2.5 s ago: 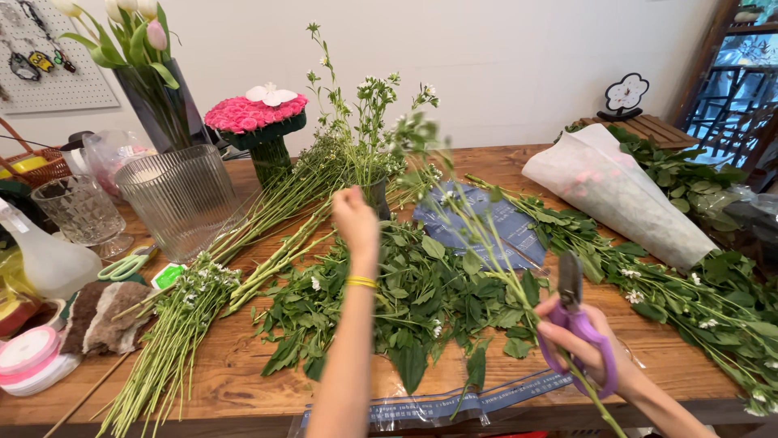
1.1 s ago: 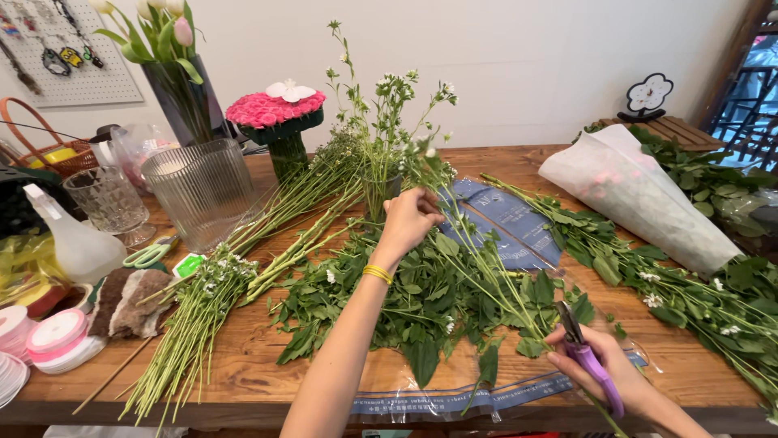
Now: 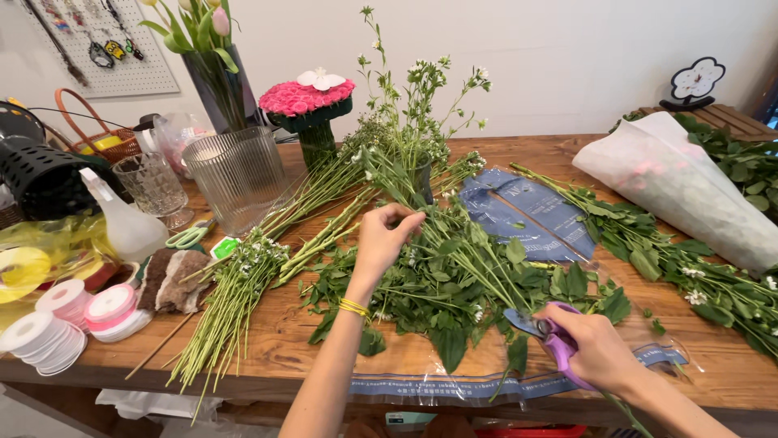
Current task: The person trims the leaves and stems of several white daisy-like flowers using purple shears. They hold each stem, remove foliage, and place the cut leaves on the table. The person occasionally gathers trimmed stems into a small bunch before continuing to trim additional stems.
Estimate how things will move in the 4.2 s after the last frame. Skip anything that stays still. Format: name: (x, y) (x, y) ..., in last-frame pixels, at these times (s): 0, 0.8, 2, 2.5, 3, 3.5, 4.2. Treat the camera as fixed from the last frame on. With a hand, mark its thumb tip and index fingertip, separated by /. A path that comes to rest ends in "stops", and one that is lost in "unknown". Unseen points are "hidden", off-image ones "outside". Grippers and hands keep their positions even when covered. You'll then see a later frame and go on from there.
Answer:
purple shears: (553, 337) (546, 336) (544, 324) (555, 319) (560, 313) (574, 305) (590, 304)
long branching white flower stem: (492, 275) (485, 273) (481, 270) (480, 281) (479, 280) (496, 272) (532, 260)
left hand: (422, 215)/(422, 222) (436, 230)/(415, 209) (496, 261)/(486, 265) (474, 263)/(471, 268) (484, 267)/(478, 277) (490, 259)/(491, 262) (425, 207)/(414, 193)
right hand: (555, 338)/(536, 323) (544, 342)/(525, 319) (508, 323)/(511, 309) (552, 327)/(544, 302) (574, 327)/(553, 297) (533, 307)/(542, 304) (554, 304)/(569, 296)

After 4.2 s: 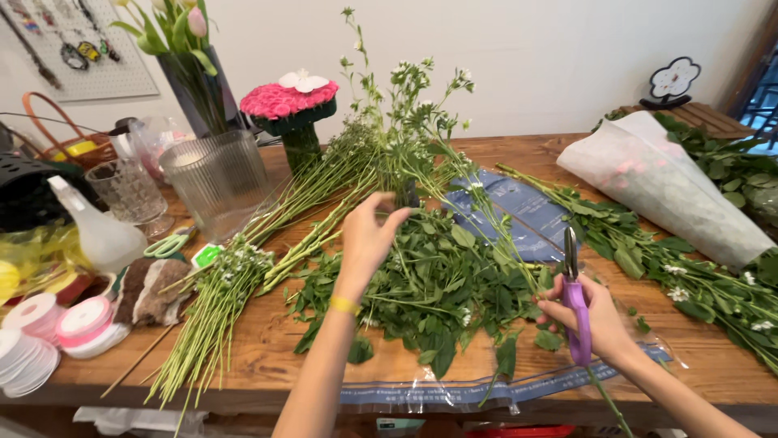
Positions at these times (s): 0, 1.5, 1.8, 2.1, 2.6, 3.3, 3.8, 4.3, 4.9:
purple shears: (575, 304) (554, 312) (556, 314) (555, 317) (552, 297) (558, 311) (556, 310) (554, 308) (565, 313)
long branching white flower stem: (517, 262) (489, 271) (488, 271) (493, 271) (487, 258) (490, 269) (486, 267) (484, 269) (493, 276)
left hand: (409, 211)/(397, 196) (373, 200)/(372, 200) (388, 207)/(385, 189) (415, 203)/(410, 211) (391, 184)/(396, 193) (441, 231)/(439, 245) (389, 219)/(378, 191) (393, 203)/(396, 200) (333, 192)/(339, 192)
right hand: (539, 305)/(554, 296) (522, 315)/(536, 307) (526, 318)/(540, 312) (527, 319)/(540, 312) (519, 302)/(533, 294) (530, 318)/(543, 309) (528, 317)/(540, 309) (526, 317)/(540, 312) (534, 324)/(547, 316)

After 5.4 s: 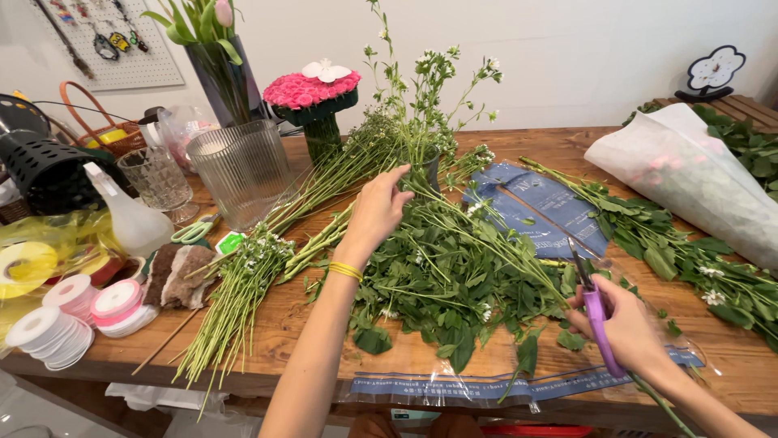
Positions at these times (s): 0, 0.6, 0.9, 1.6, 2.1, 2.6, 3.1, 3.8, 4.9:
purple shears: (594, 310) (594, 314) (595, 313) (592, 313) (600, 312) (605, 313) (604, 313) (603, 311) (617, 342)
long branching white flower stem: (523, 265) (523, 270) (524, 269) (523, 271) (525, 269) (526, 268) (525, 266) (527, 270) (542, 276)
left hand: (412, 196)/(409, 167) (416, 203)/(413, 195) (417, 208)/(409, 211) (405, 208)/(406, 216) (363, 182)/(370, 180) (404, 223)/(410, 221) (385, 218)/(393, 219) (434, 222)/(429, 229) (463, 214)/(467, 204)
right hand: (563, 314)/(578, 306) (564, 318)/(576, 308) (564, 317)/(578, 309) (563, 319)/(577, 309) (569, 320)/(581, 312) (573, 321)/(586, 311) (572, 321)/(587, 311) (571, 319)/(586, 312) (580, 353)/(584, 335)

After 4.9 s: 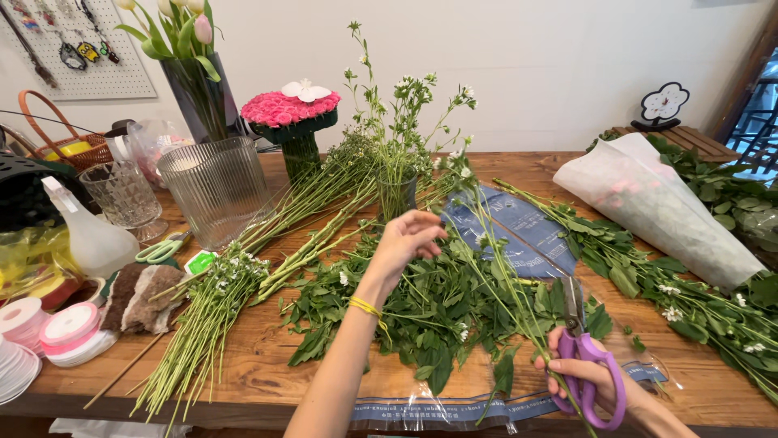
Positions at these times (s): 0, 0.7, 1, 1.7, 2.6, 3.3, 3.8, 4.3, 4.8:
purple shears: (583, 355) (607, 192) (565, 295) (562, 363) (585, 320) stops
long branching white flower stem: (513, 292) (478, 209) (282, 180) (328, 215) (276, 196) hidden hidden hidden hidden
leafy white flower stem: (642, 270) (642, 270) (642, 270) (642, 270) (642, 270) (642, 270) (642, 270) (668, 271) outside
left hand: (438, 232)/(442, 222) (493, 207)/(498, 214) (268, 168)/(277, 170) (372, 233)/(382, 237) (258, 235)/(259, 245) (341, 218)/(336, 208) (531, 229)/(536, 224) (589, 245)/(600, 232) (698, 141)/(704, 113)
right hand: (550, 367)/(553, 349) (567, 171)/(562, 175) (545, 271)/(532, 293) (519, 347)/(547, 383) (573, 310)/(576, 321) (564, 310)/(567, 319) (576, 301)/(569, 307) (567, 296)/(566, 303) (568, 301)/(568, 308)

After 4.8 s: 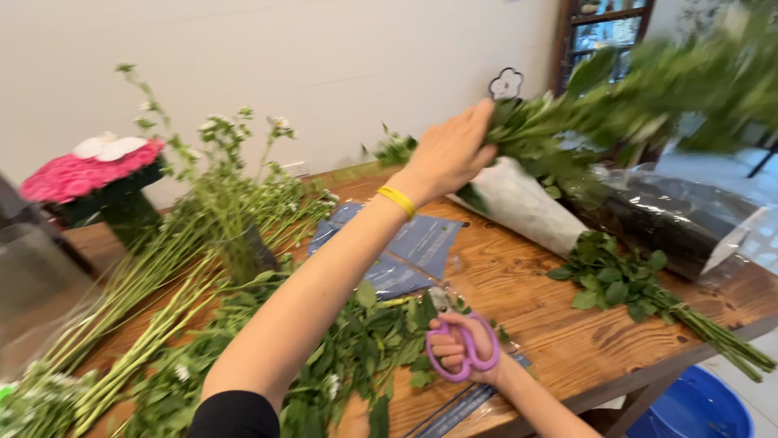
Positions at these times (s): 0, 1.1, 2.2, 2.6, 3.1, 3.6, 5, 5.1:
purple shears: (457, 337) (507, 389) (476, 402) (491, 395) (496, 374) (509, 384) (365, 294) (361, 297)
leafy white flower stem: (565, 112) (432, 309) (398, 338) (403, 336) (420, 329) (413, 336) (342, 392) (342, 392)
left hand: (490, 147)/(487, 120) (444, 339)/(429, 374) (414, 388)/(406, 394) (316, 327)/(312, 327) (431, 341)/(430, 342) (427, 337)/(427, 353) (309, 377)/(314, 386) (312, 381)/(317, 392)
right hand: (439, 317)/(439, 326) (481, 404)/(505, 396) (471, 407)/(475, 389) (466, 406)/(486, 398) (508, 399)/(486, 353) (502, 383)/(504, 386) (326, 301)/(346, 288) (320, 307)/(341, 294)

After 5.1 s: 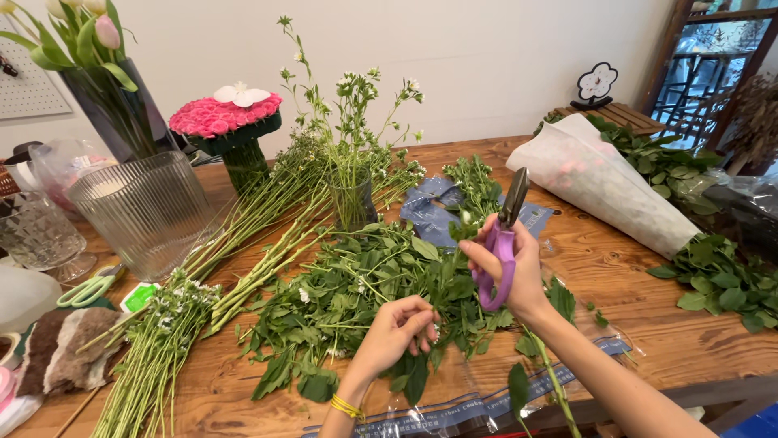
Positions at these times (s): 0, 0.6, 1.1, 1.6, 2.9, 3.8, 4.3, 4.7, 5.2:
purple shears: (502, 241) (509, 249) (503, 254) (488, 257) (485, 245) (478, 250) (548, 223) (501, 239) (582, 308)
small white flower sprig: (467, 241) (466, 254) (466, 247) (453, 252) (442, 247) (453, 248) (481, 250) (457, 299) (128, 367)
left hand: (433, 314)/(437, 324) (452, 260)/(449, 261) (452, 249)/(452, 247) (450, 247)/(448, 238) (445, 249)/(442, 250) (451, 256)/(464, 253) (434, 297)/(432, 311) (458, 291)/(459, 286) (152, 358)/(129, 367)
right hand: (461, 245)/(482, 237) (471, 246)/(486, 236) (463, 251)/(483, 241) (447, 259)/(465, 245) (445, 246)/(458, 236) (446, 258)/(458, 247) (513, 218)/(537, 213) (463, 234)/(485, 229) (553, 314)/(565, 310)

